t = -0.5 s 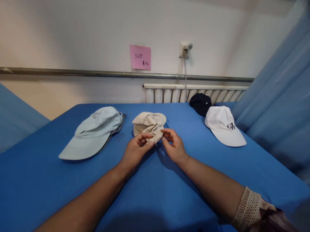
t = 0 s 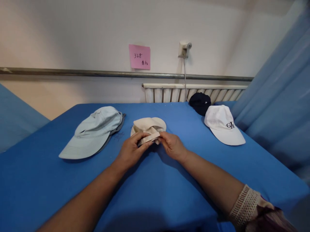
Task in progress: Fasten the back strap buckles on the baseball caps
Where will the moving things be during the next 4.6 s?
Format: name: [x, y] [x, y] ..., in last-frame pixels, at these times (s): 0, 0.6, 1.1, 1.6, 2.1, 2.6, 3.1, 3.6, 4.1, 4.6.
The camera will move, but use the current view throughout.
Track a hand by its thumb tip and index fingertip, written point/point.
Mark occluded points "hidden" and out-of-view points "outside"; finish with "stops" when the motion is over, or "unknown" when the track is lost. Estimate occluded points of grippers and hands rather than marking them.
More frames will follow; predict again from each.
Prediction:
left hand: [153, 143]/[152, 137] [153, 141]/[153, 139] [152, 142]/[152, 140] [150, 143]/[151, 139] [153, 143]/[151, 147] [148, 147]/[146, 151] [147, 146]/[146, 150] [153, 146]/[151, 143] [153, 145]/[152, 146] [153, 144]/[154, 140]
right hand: [160, 140]/[156, 139] [159, 141]/[159, 141] [160, 141]/[155, 140] [158, 143]/[153, 143] [158, 144]/[154, 146] [157, 145]/[153, 148] [156, 146]/[152, 147] [159, 140]/[155, 141] [156, 143]/[155, 144] [157, 143]/[155, 145]

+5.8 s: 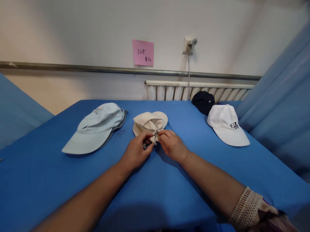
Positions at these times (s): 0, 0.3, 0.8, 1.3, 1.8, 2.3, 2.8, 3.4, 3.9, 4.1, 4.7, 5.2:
left hand: [153, 144]/[155, 137] [153, 144]/[154, 141] [152, 145]/[153, 142] [152, 144]/[153, 141] [154, 143]/[154, 139] [154, 143]/[157, 140] [156, 146]/[157, 139] [154, 144]/[157, 144] [156, 146]/[158, 142] [156, 144]/[156, 140] [157, 143]/[156, 142] [154, 142]/[154, 140]

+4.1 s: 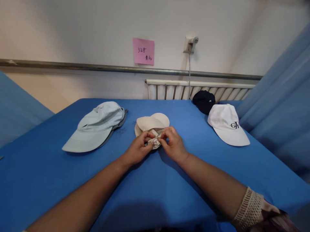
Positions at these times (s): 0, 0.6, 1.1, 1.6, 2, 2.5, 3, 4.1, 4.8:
left hand: [156, 143]/[155, 139] [156, 142]/[156, 141] [154, 141]/[154, 139] [154, 142]/[154, 139] [155, 142]/[153, 139] [154, 144]/[153, 139] [152, 136]/[149, 135] [153, 144]/[152, 148] [151, 145]/[154, 144]
right hand: [161, 139]/[161, 139] [157, 144]/[158, 144] [157, 141]/[159, 142] [159, 140]/[160, 142] [160, 140]/[157, 139] [160, 141]/[159, 142] [162, 144]/[158, 140] [163, 140]/[165, 143] [169, 144]/[166, 143]

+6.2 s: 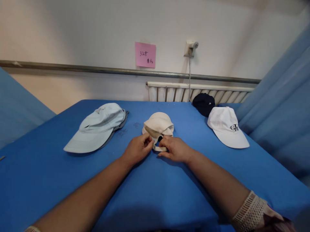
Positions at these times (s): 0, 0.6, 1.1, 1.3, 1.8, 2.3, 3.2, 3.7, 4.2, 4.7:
beige baseball cap: [158, 128] [160, 132] [159, 136] [159, 136] [160, 135] [159, 140] [158, 138] [158, 138] [155, 138] [154, 137]
left hand: [154, 143]/[152, 145] [154, 142]/[155, 141] [157, 147]/[156, 149] [159, 149]/[158, 152] [163, 154]/[161, 160] [145, 135]/[144, 134] [143, 138]/[139, 136] [148, 139]/[148, 135] [143, 132]/[141, 132] [142, 132]/[142, 133]
right hand: [160, 156]/[161, 149] [169, 132]/[168, 129] [168, 132]/[172, 136] [169, 131]/[173, 131] [171, 130]/[175, 127] [169, 134]/[172, 130] [174, 128]/[175, 127] [171, 133]/[173, 135] [173, 132]/[172, 131] [167, 139]/[166, 138]

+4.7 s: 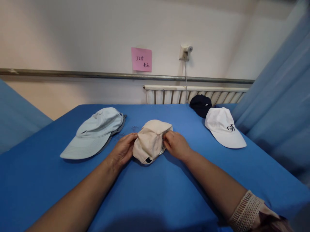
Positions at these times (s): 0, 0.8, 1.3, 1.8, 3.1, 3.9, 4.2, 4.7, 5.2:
beige baseball cap: [152, 140] [156, 143] [155, 143] [153, 142] [154, 141] [156, 143] [157, 143] [158, 146] [156, 148]
left hand: [140, 135]/[140, 137] [145, 138]/[142, 138] [143, 137]/[143, 138] [141, 134]/[139, 136] [141, 137]/[140, 137] [142, 137]/[141, 138] [142, 138]/[141, 138] [147, 145]/[143, 146] [142, 146]/[142, 146]
right hand: [165, 142]/[163, 141] [166, 140]/[170, 144] [167, 138]/[171, 144] [163, 151]/[163, 148] [162, 148]/[161, 147] [169, 153]/[170, 154] [171, 149]/[175, 150] [167, 152]/[170, 155] [169, 149]/[172, 152]

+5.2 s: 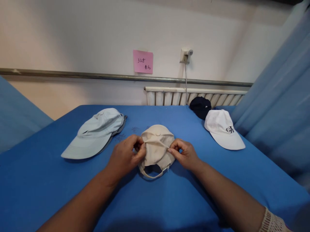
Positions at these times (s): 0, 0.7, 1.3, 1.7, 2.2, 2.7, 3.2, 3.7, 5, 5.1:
beige baseball cap: [157, 148] [157, 146] [148, 146] [142, 145] [150, 138] [181, 107] stops
left hand: [144, 146]/[143, 146] [145, 145]/[142, 147] [129, 142]/[127, 142] [122, 138]/[120, 139] [116, 132]/[114, 131] [138, 139]/[138, 141] [138, 139]/[137, 142] [138, 138]/[137, 141] [86, 125]/[88, 126] [86, 120]/[87, 120]
right hand: [169, 150]/[173, 153] [169, 152]/[172, 146] [178, 138]/[179, 137] [161, 127]/[164, 128] [176, 131]/[179, 133] [188, 120]/[191, 124] [188, 113]/[187, 114] [185, 112]/[184, 113] [164, 138]/[166, 136] [163, 137]/[165, 136]

